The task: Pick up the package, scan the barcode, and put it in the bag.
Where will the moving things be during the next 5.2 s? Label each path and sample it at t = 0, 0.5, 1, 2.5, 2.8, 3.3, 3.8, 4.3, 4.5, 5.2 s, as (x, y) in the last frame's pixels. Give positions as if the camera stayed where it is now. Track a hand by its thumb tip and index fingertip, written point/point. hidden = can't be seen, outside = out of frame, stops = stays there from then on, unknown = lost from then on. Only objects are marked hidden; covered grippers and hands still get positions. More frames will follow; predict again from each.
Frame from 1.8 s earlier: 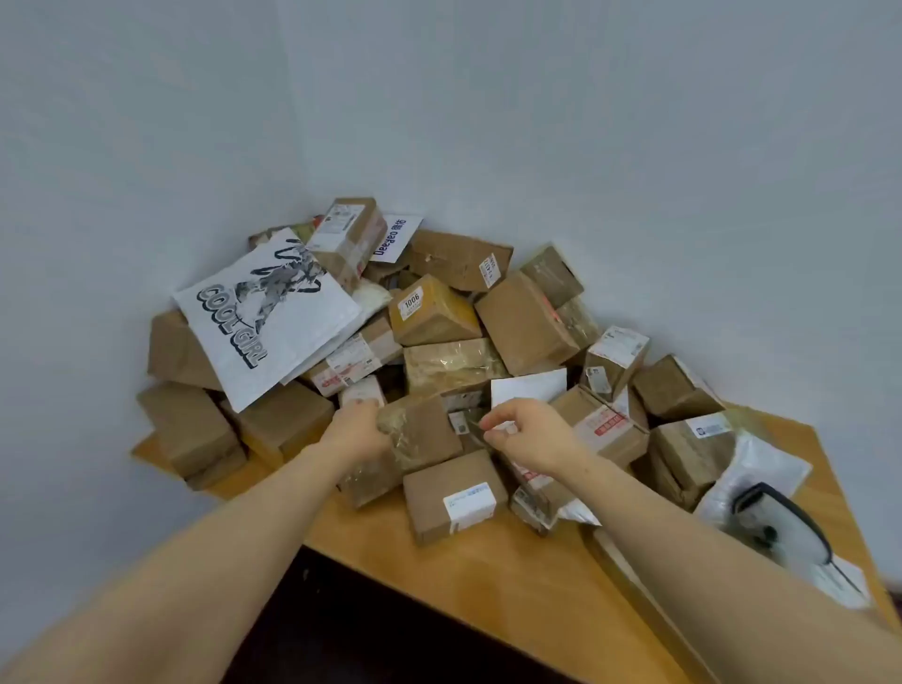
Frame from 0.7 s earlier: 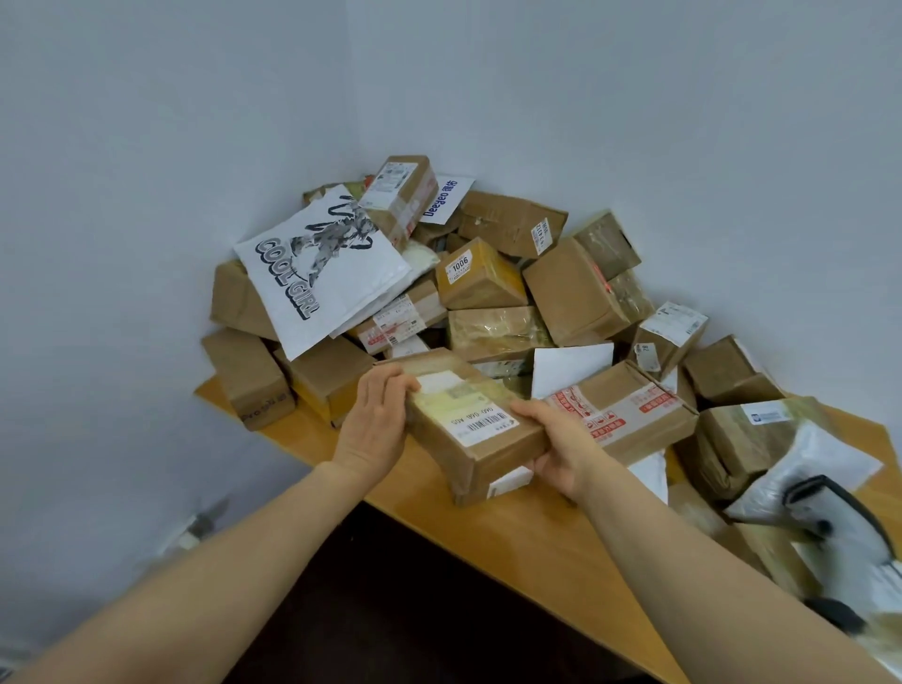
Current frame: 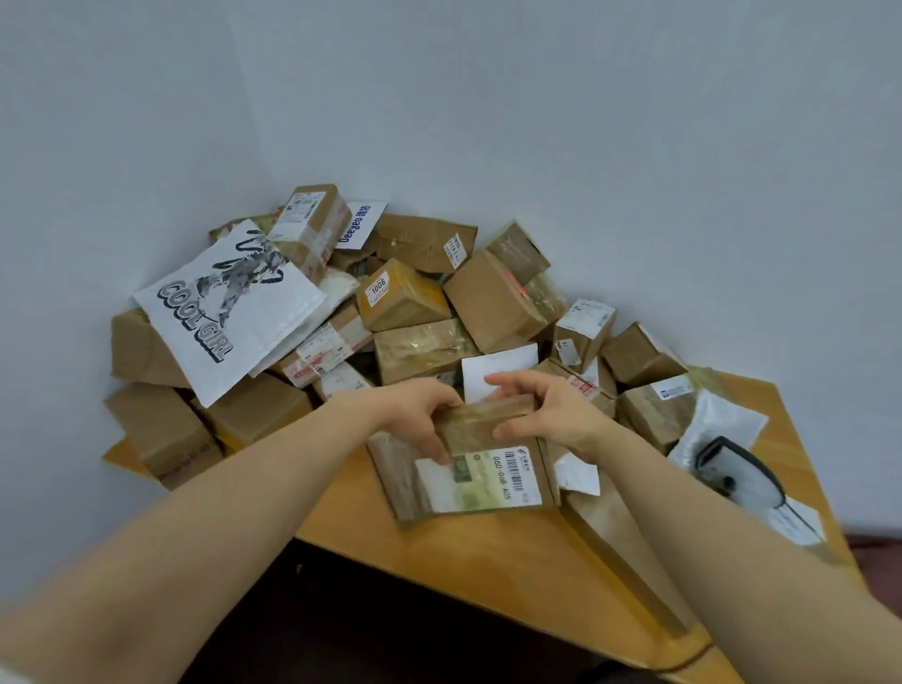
flat taped cardboard box with yellowish label: (462, 460) (556, 429) (571, 423) (448, 373) (463, 379) (720, 484) outside outside outside outside
grey handheld barcode scanner: (741, 482) (741, 482) (749, 500) (585, 401) (598, 406) (892, 605) outside outside outside outside
left hand: (453, 459)/(466, 421) (540, 448)/(535, 426) (559, 455)/(547, 437) (439, 407)/(415, 386) (454, 410)/(435, 393) (702, 502)/(683, 498) outside outside outside outside
right hand: (491, 437)/(482, 383) (591, 456)/(584, 448) (721, 518)/(758, 536) (537, 401)/(545, 400) (547, 408)/(557, 403) (811, 562)/(821, 562) outside outside outside outside

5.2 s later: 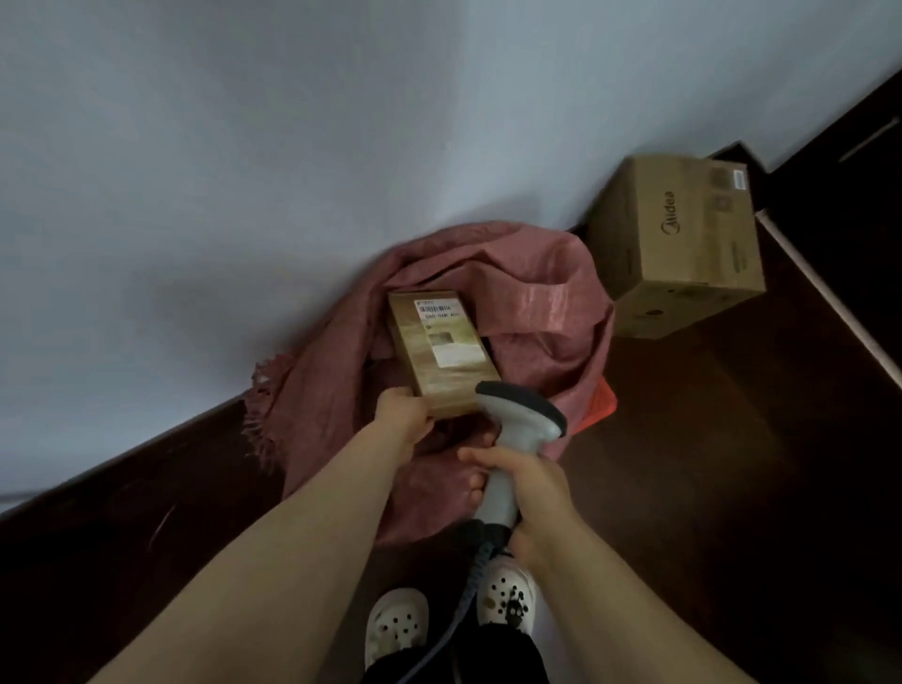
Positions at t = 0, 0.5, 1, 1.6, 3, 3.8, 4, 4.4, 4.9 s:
grey handheld barcode scanner: (512, 451) (533, 606) hidden hidden hidden hidden hidden hidden hidden
left hand: (433, 407)/(436, 398) (354, 520)/(358, 439) unknown
right hand: (464, 465)/(471, 447) (437, 636)/(447, 619) unknown

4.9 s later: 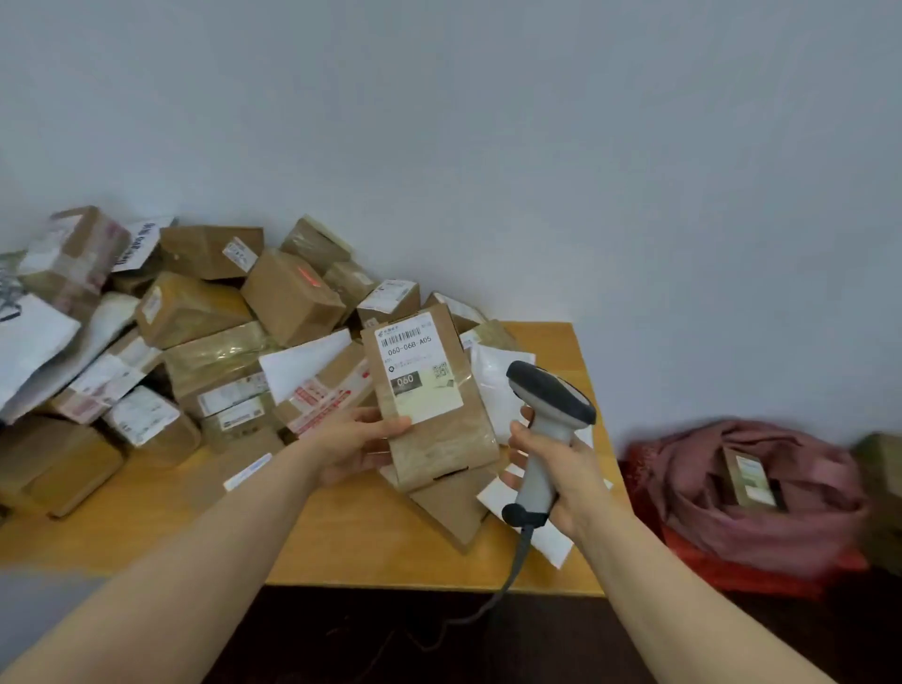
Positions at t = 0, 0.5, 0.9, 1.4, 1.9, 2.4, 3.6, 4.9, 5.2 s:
grey handheld barcode scanner: (545, 430) outside outside (844, 477) (785, 481) (765, 463) (784, 525) (209, 364) (130, 346)
cardboard box with white and yellow 060 label: (430, 398) (857, 475) (880, 460) (807, 438) (761, 449) (738, 437) (879, 475) hidden hidden
white COOL GIRL plastic mailer: (25, 331) (25, 331) (25, 331) (25, 331) (25, 331) (25, 331) (25, 331) (25, 331) outside
pinkish-red woven sack: (750, 491) (750, 491) (750, 491) (750, 491) (746, 497) (752, 485) (713, 457) stops
left hand: (418, 431)/(413, 416) (797, 488)/(766, 485) (806, 460)/(797, 473) (727, 452)/(701, 451) (695, 472)/(670, 463) (674, 436)/(667, 439) (680, 510)/(647, 480) (45, 450)/outside (39, 404)/outside
right hand: (506, 427)/(516, 419) (871, 531)/(887, 526) (893, 507)/outside (814, 470)/(831, 477) (765, 481)/(776, 482) (745, 460)/(758, 466) (762, 535)/(751, 526) (176, 385)/(178, 377) (93, 365)/(98, 359)

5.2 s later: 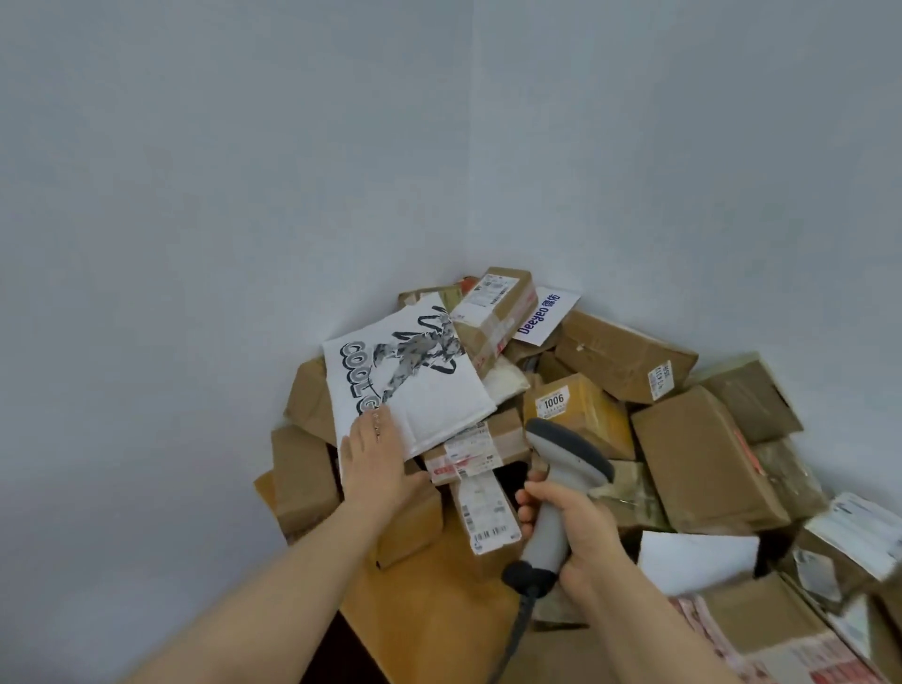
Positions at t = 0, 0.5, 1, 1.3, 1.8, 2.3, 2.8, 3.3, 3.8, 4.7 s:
grey handheld barcode scanner: (561, 489) (560, 473) (671, 502) (727, 544) (805, 656) outside outside (671, 678) (681, 673) outside
white COOL GIRL plastic mailer: (406, 378) (401, 281) (465, 275) (560, 361) (657, 558) (679, 601) (687, 600) (700, 593) (703, 593) outside
left hand: (429, 469)/(377, 404) (368, 302)/(363, 290) (404, 291)/(395, 279) (493, 357)/(487, 341) (611, 550)/(603, 542) (553, 541)/(518, 496) (575, 536)/(577, 502) (575, 535)/(578, 514) (577, 527)/(574, 509) outside
right hand: (517, 493)/(521, 484) (517, 472)/(522, 466) (618, 496)/(624, 481) (667, 532)/(675, 513) (739, 631)/(749, 626) outside outside (621, 639)/(625, 657) (625, 633)/(631, 650) outside

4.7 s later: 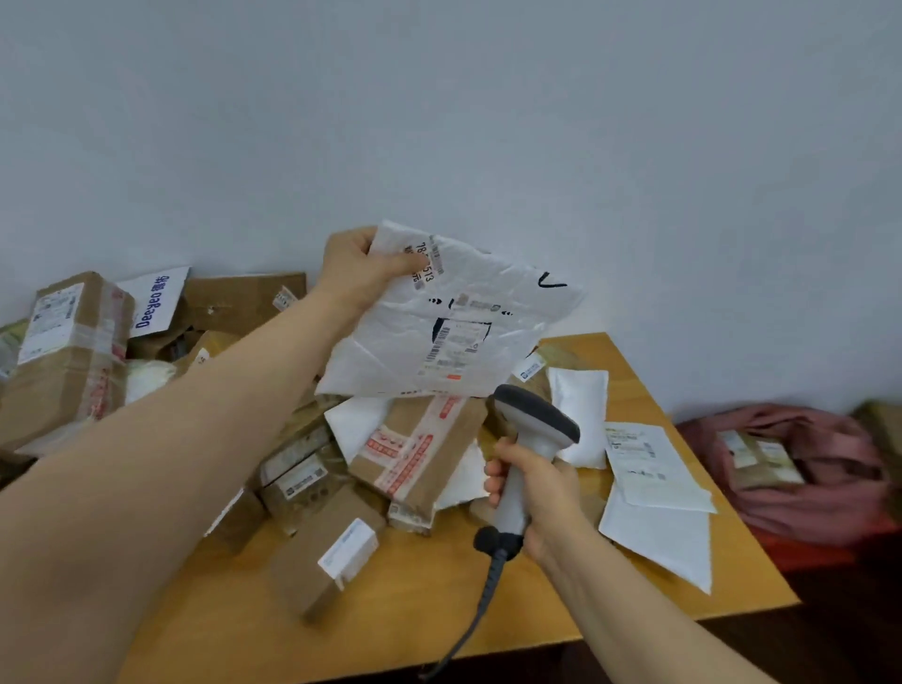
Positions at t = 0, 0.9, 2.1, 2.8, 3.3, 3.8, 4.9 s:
grey handheld barcode scanner: (527, 454) outside outside (896, 444) outside (845, 474) (745, 557)
white COOL GIRL plastic mailer: (444, 317) outside (799, 449) (777, 458) stops
flat brown box with white 060 label: (551, 507) (551, 507) (551, 507) (551, 507) (551, 507) (551, 507) (563, 587)
left hand: (426, 268)/(415, 254) outside (768, 435)/(755, 434) (800, 433)/(782, 422) (813, 422)/(783, 403) (693, 526)/(641, 492) (633, 618)/(511, 501)
right hand: (489, 455)/(493, 454) outside (878, 456)/(876, 456) (873, 442)/(873, 442) (876, 433)/(879, 429) (823, 486)/(819, 484) (724, 572)/(708, 564)

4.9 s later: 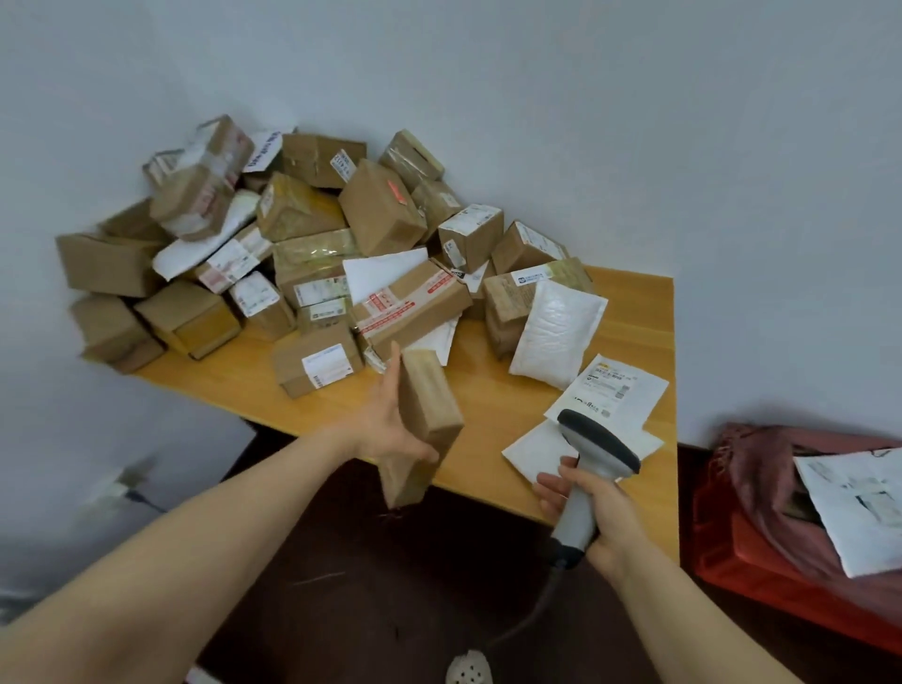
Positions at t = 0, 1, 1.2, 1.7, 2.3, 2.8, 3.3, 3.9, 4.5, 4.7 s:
grey handheld barcode scanner: (589, 475) (386, 368) (385, 363) (321, 339) (385, 355) (765, 560) outside outside outside outside
flat brown box with white 060 label: (419, 426) (300, 317) (302, 302) (296, 308) (343, 311) (668, 444) outside outside outside outside
left hand: (440, 456)/(393, 341) (286, 326)/(298, 326) (307, 342)/(312, 337) (283, 331)/(271, 304) (328, 334)/(325, 315) (627, 435)/(614, 425) outside outside outside outside
right hand: (556, 474)/(555, 468) (339, 369)/(366, 370) (350, 355)/(372, 355) (288, 344)/(297, 348) (346, 352)/(356, 357) (691, 531)/(723, 535) outside outside outside outside

